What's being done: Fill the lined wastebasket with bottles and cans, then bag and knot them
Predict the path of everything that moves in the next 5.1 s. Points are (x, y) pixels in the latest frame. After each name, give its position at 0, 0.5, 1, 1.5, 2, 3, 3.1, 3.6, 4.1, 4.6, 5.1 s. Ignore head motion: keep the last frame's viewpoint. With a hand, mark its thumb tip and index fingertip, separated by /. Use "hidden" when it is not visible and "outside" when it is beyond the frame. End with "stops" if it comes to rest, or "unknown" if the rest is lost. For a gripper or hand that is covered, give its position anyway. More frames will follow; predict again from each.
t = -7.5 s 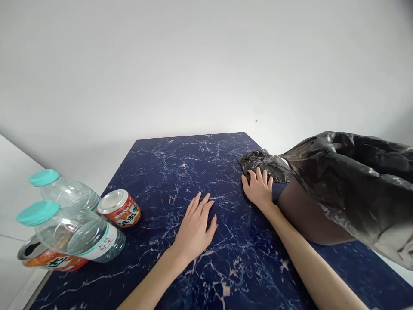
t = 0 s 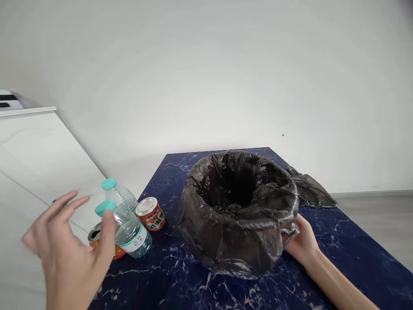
small brown wastebasket: (237, 228) (235, 228) (229, 224) (226, 220) (227, 220) (228, 220) (229, 220) (229, 221) (231, 221) (234, 222) (236, 222)
black bin liner bag: (237, 211) (237, 211) (237, 211) (237, 211) (237, 211) (228, 207) (228, 207) (231, 206) (234, 207) (238, 208) (238, 208)
clear bottle with teal cap: (128, 232) (161, 212) (197, 190) (237, 166) (234, 166) (240, 189) stops
clear bottle with teal cap: (121, 198) (121, 198) (121, 198) (121, 198) (121, 198) (121, 198) (121, 198) (121, 198) (121, 198) (121, 198) (119, 206)
right hand: (282, 213)/(280, 215) (279, 211)/(275, 214) (277, 209)/(274, 211) (275, 207)/(275, 213) (273, 207)/(274, 214) (273, 208)/(274, 217) (273, 208)/(274, 218) (274, 209)/(273, 217) (274, 209)/(273, 218) (274, 211)/(274, 220) (271, 212)/(271, 220)

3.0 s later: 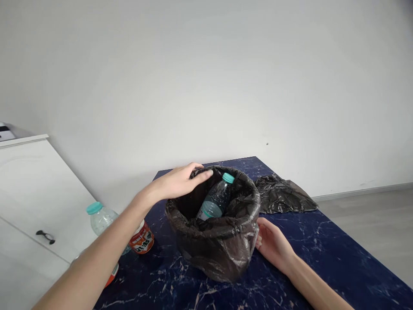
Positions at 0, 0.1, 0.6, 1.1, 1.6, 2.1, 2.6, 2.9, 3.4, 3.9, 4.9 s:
small brown wastebasket: (215, 235) (215, 235) (216, 236) (217, 236) (220, 237) (223, 237) (220, 238) (217, 237) (218, 242) stops
clear bottle with teal cap: (105, 221) (105, 221) (105, 221) (105, 221) (105, 221) (105, 232) (97, 157) (199, 173) (215, 195) (225, 205) (225, 205)
left hand: (211, 174)/(204, 169) (205, 166)/(201, 166) (192, 167)/(190, 163) (183, 169)/(179, 170) (127, 190)/(120, 180) (107, 211)/(103, 204) (72, 155)/(12, 126) (207, 146)/(200, 126) (235, 175)/(231, 165) (184, 155)/(189, 158) (184, 180)/(179, 185)

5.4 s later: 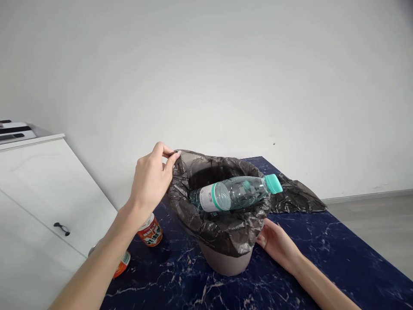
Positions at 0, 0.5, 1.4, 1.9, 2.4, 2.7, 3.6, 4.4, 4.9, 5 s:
black bin liner bag: (218, 207) (217, 211) (220, 213) stops
orange soda can: (150, 231) (150, 231) (148, 229) (179, 149) (215, 174) (224, 180) (228, 189) stops
orange soda can: (119, 263) (119, 263) (119, 263) (119, 263) (119, 263) (119, 263) (119, 263) (115, 249) (203, 173) (210, 173)
left hand: (178, 156)/(174, 161) (181, 170)/(179, 172) (154, 226)/(154, 211) (180, 163)/(161, 125) (224, 185)/(226, 160) (228, 188)/(222, 154) (198, 175)/(202, 172) (120, 234)/(109, 225) (212, 194)/(198, 148) (217, 191)/(215, 155)

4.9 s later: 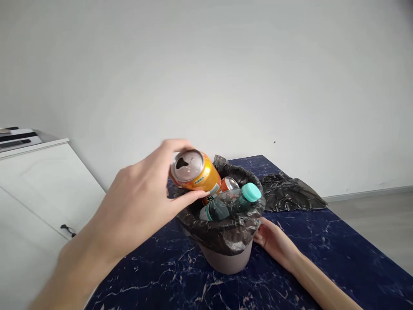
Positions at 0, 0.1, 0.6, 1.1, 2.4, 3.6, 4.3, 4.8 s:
black bin liner bag: (222, 214) (222, 214) (222, 214) (219, 210) (214, 184) (225, 205) (261, 213) (238, 197)
clear bottle with teal cap: (230, 203) (230, 203) (230, 203) (230, 203) (239, 198) (242, 210) (245, 208) (247, 206)
orange soda can: (197, 174) (205, 174) (206, 187) (206, 187) (198, 185) (208, 187) hidden hidden
left hand: (206, 194)/(191, 150) (211, 191)/(209, 156) (188, 161)/(184, 159) (188, 178)/(186, 175) (117, 175)/(105, 174) (144, 191)/(140, 190) (297, 254)/(269, 173) (251, 160)/(256, 164)
right hand: (254, 217)/(257, 227) (254, 218)/(258, 228) (255, 212)/(257, 225) (252, 172)/(250, 167) (343, 139)/(359, 127) (339, 181)/(348, 180) (341, 186)/(364, 191) (287, 161)/(264, 125)

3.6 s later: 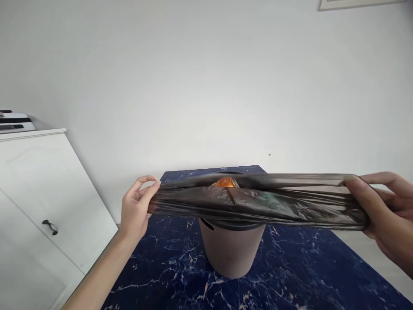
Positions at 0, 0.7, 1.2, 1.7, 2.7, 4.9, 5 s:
black bin liner bag: (242, 200) (278, 204) (277, 172) (298, 142) (308, 143) hidden hidden
clear bottle with teal cap: (258, 204) (264, 200) (269, 196) (273, 188) hidden hidden hidden
orange soda can: (224, 184) hidden hidden (230, 179) (230, 186) hidden hidden
left hand: (164, 184)/(157, 183) (311, 234)/(288, 172) (270, 162)/(273, 166) (217, 172)/(206, 148) (212, 148)/(200, 143) unknown
right hand: (336, 186)/(342, 186) (340, 187)/(355, 193) (305, 163)/(281, 136) (271, 152)/(262, 174) (271, 156)/(260, 169) unknown

